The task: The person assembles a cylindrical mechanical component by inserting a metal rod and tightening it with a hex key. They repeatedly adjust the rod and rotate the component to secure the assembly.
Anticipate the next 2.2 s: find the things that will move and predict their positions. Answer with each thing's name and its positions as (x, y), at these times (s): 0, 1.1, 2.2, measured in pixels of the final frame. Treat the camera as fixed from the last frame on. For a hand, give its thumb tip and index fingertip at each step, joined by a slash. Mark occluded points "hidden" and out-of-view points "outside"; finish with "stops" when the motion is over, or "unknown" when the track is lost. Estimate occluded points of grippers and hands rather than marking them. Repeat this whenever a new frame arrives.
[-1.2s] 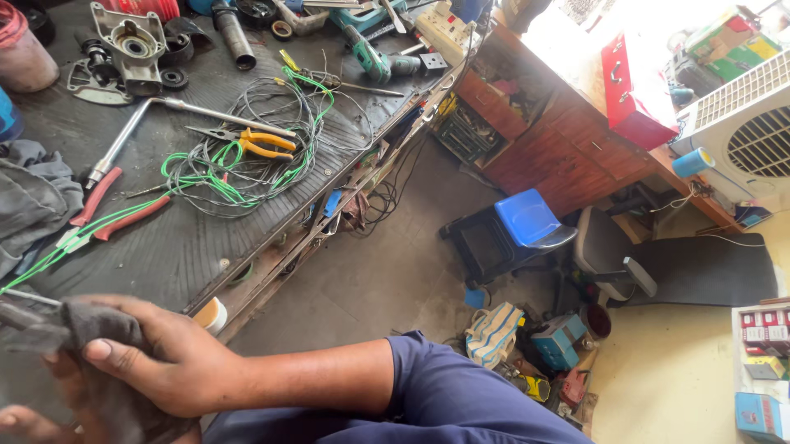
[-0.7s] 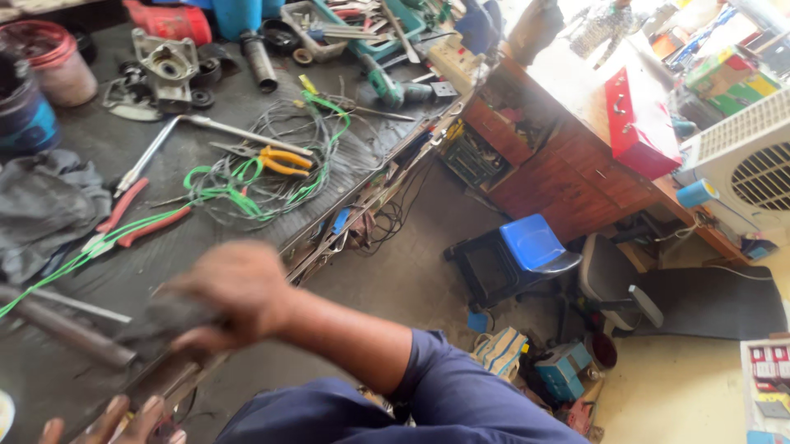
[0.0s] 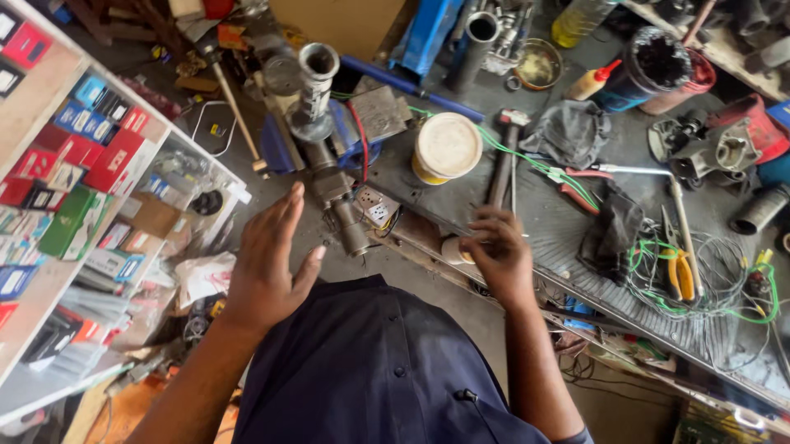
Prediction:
left hand: (322, 253)/(320, 212) (257, 130)/(256, 129) (278, 167)/(276, 158)
right hand: (468, 239)/(473, 228) (347, 237)/(371, 234) (339, 244)/(356, 246)

